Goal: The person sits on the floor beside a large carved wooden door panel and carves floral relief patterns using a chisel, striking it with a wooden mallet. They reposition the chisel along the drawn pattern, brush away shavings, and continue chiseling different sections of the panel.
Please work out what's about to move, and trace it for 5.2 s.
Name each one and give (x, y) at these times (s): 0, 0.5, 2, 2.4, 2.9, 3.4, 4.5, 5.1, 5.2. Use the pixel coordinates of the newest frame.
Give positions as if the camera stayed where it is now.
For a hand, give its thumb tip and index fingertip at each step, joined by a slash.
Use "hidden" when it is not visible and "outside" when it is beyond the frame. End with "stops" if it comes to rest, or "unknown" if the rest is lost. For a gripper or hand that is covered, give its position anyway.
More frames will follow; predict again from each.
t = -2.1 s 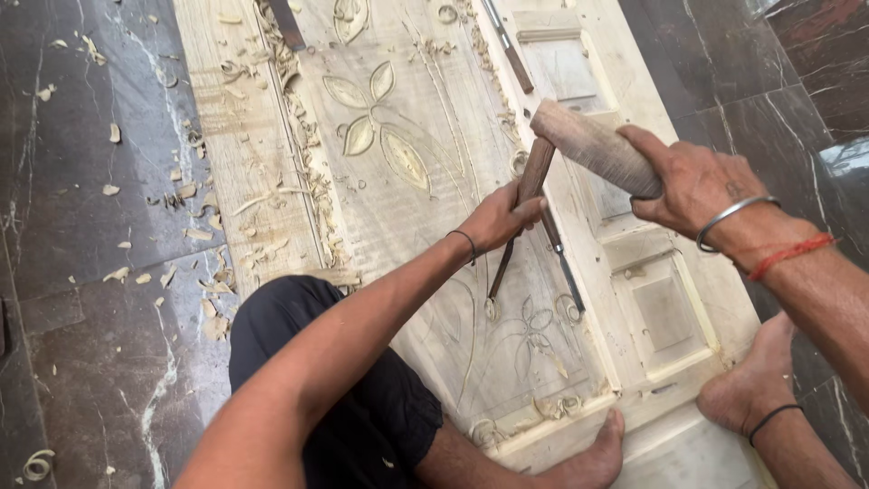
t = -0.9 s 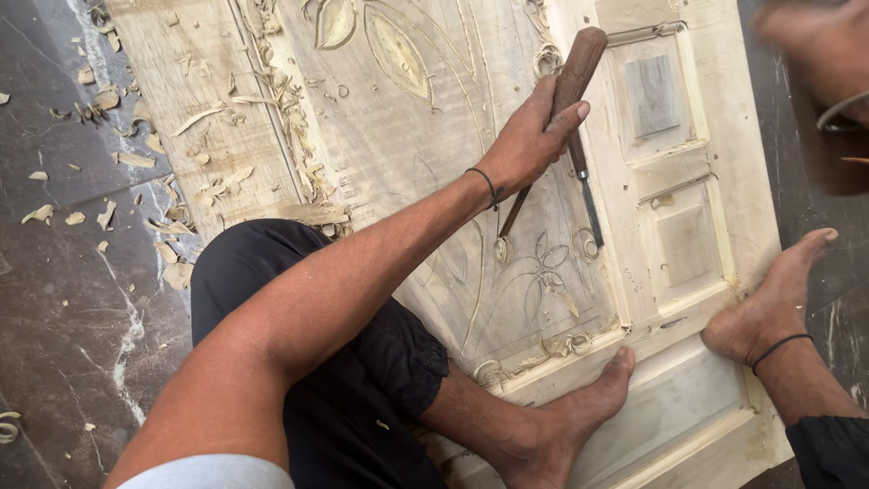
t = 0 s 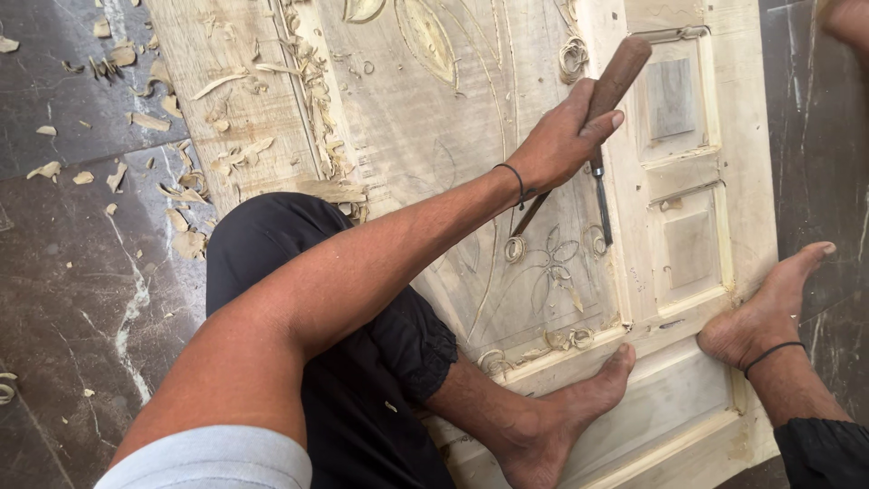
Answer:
wooden-handled carving chisel: (584, 128) (614, 121) (604, 132) (611, 139) (619, 139) (618, 146) (610, 155) (606, 96) (602, 100)
wooden block mallet: (750, 37) (757, 42) outside (752, 64) outside (775, 76) outside (794, 357) (755, 428)
left hand: (615, 116)/(597, 115) (649, 111)/(629, 112) (645, 116)/(623, 114) (650, 122)/(624, 127) (658, 124)/(632, 129) (657, 128)/(636, 126) (642, 144)/(627, 138) (660, 22)/(639, 42) (659, 26)/(637, 45)
right hand: (827, 254)/(737, 258) (846, 236)/(759, 248) (864, 234)/(762, 246) outside/(775, 240) outside/(775, 209) (823, 132)/(837, 57) (824, 87)/outside (763, 324)/(793, 297) (739, 389)/(732, 379)

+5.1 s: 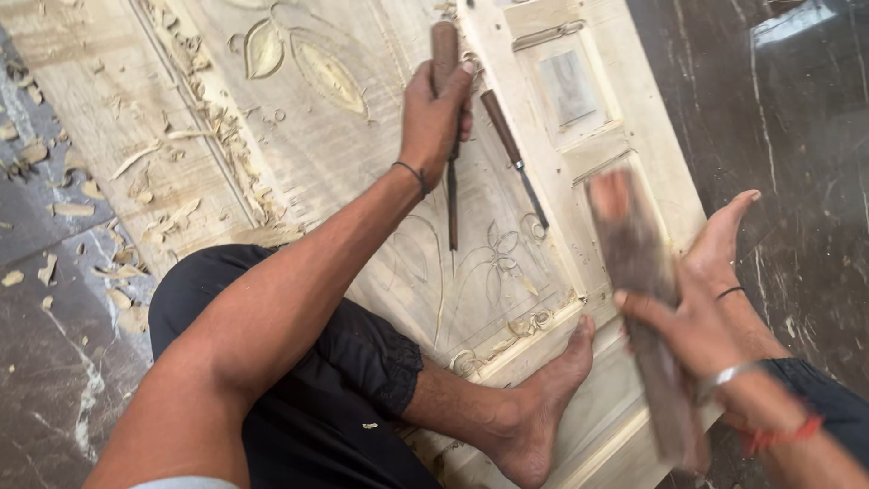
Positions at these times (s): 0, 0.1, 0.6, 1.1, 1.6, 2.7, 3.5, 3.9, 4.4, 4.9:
wooden-handled carving chisel: (449, 129) (443, 134) (476, 281) (473, 336) (496, 327) (480, 325) (535, 242) (585, 279) stops
wooden block mallet: (649, 319) (634, 388) (594, 464) outside (622, 460) (580, 401) (565, 361) (565, 367) (566, 374) (571, 374)
left hand: (470, 66)/(464, 82) (464, 71)/(459, 86) (504, 258)/(486, 248) (496, 326)/(479, 309) (523, 323)/(500, 305) (498, 329)/(490, 316) (552, 260)/(547, 227) (595, 300)/(601, 271) (591, 306)/(589, 279) (585, 306)/(587, 279)
right hand: (616, 297)/(645, 267) (611, 357)/(616, 348) (596, 430)/(579, 429) (667, 485)/(602, 468) (636, 442)/(598, 414) (578, 382)/(564, 376) (555, 348)/(549, 344) (557, 353)/(547, 350) (561, 360)/(549, 357) (568, 358)/(553, 357)

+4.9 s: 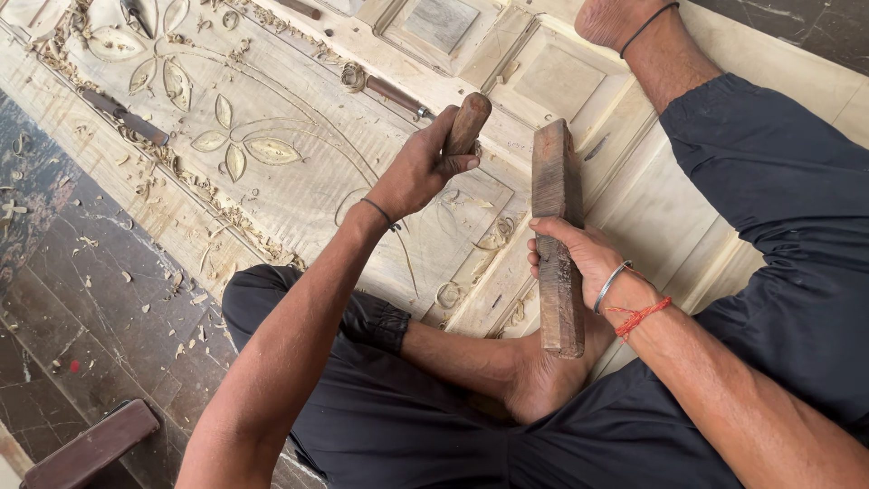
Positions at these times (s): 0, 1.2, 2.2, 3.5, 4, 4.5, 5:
wooden-handled carving chisel: (458, 144) (452, 142) (458, 179) (484, 173) (504, 163) (507, 147) (510, 132)
wooden block mallet: (558, 239) (558, 238) (575, 172) (658, 166) (613, 169) (635, 149) (611, 135)
left hand: (479, 162)/(471, 135) (475, 158)/(470, 127) (478, 195)/(488, 154) (497, 196)/(512, 168) (514, 188)/(522, 155) (520, 170)/(518, 144) (531, 150)/(522, 126)
right hand: (535, 223)/(536, 231) (534, 225)/(537, 232) (572, 229)/(611, 133) (613, 204)/(705, 123) (608, 226)/(645, 130) (615, 200)/(673, 108) (605, 185)/(638, 88)

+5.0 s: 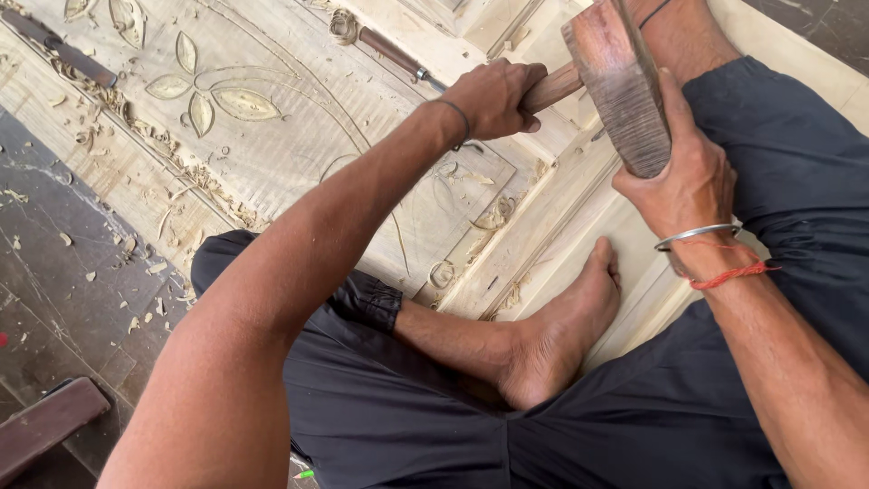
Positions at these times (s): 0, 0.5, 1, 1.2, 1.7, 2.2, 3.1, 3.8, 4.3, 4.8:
wooden-handled carving chisel: (520, 105) (522, 97) (518, 90) (517, 85) (498, 77) (495, 71) (473, 66) (463, 58) (459, 55) (458, 48)
wooden block mallet: (633, 115) (653, 102) (659, 96) (697, 81) (642, 57) (628, 43) (610, 19) outside outside outside
left hand: (541, 127)/(534, 99) (545, 115)/(534, 99) (539, 104)/(530, 83) (539, 101)/(532, 81) (529, 81)/(514, 60) (523, 73)/(508, 48) (503, 59)/(481, 34) (491, 52)/(473, 32) (484, 50)/(461, 31) (477, 50)/(457, 27)
right hand: (619, 168)/(670, 67) (635, 166)/(678, 73) (624, 137)/(664, 54) (649, 120)/(695, 30) (635, 118)/(643, 7) (617, 88)/outside (615, 57)/outside (607, 37)/outside (569, 31)/outside (536, 23)/outside

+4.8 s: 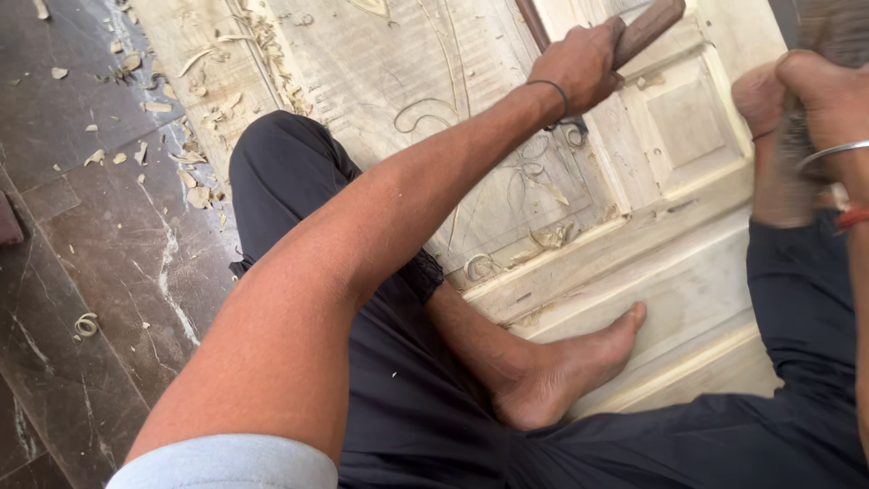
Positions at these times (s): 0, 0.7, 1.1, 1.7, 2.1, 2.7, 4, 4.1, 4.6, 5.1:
wooden-handled carving chisel: (602, 64) (592, 63) (584, 68) (574, 61) (567, 59) (556, 56) (522, 70) (521, 67) (499, 74) (493, 71)
wooden block mallet: (808, 102) (765, 56) (787, 31) (750, 26) (815, 9) (748, 0) outside (649, 4) (625, 8) (650, 246)
left hand: (620, 77)/(614, 43) (612, 77)/(605, 42) (608, 81)/(601, 46) (602, 70)/(592, 38) (598, 66)/(583, 37) (584, 63)/(570, 36) (560, 57)/(530, 29) (557, 58)/(529, 30) (528, 64)/(508, 36) (519, 51)/(504, 39)
right hand: (732, 97)/(769, 9) (744, 108)/outside (764, 86)/outside (758, 94)/outside (747, 67)/outside (738, 76)/outside (653, 36)/outside (647, 71)/outside (623, 77)/outside (619, 246)/(652, 188)

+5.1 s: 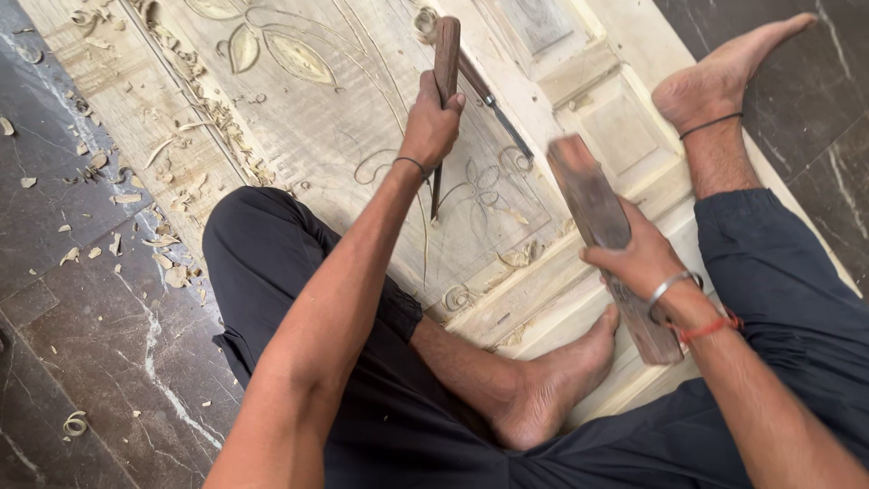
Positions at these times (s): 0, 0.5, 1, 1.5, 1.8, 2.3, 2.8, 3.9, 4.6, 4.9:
wooden-handled carving chisel: (441, 114) (419, 102) (385, 107) (409, 113) (401, 119) (411, 120) (422, 111) (427, 105) (437, 102) (450, 103)
wooden block mallet: (614, 249) (628, 277) (620, 271) (621, 270) (623, 267) (639, 113) hidden hidden hidden hidden
left hand: (461, 94)/(446, 85) (433, 83)/(435, 83) (395, 87)/(391, 81) (428, 95)/(410, 90) (419, 101)/(404, 101) (437, 104)/(420, 100) (448, 100)/(424, 82) (438, 84)/(427, 73) (444, 75)/(435, 68) (456, 73)/(453, 66)
right hand: (585, 253)/(605, 195) (604, 274)/(627, 243) (596, 270)/(615, 246) (596, 270)/(614, 246) (601, 268)/(616, 250) (620, 166)/(659, 80) (550, 21)/outside (613, 32)/(642, 5) (640, 33)/(667, 13) (647, 39)/(670, 21)

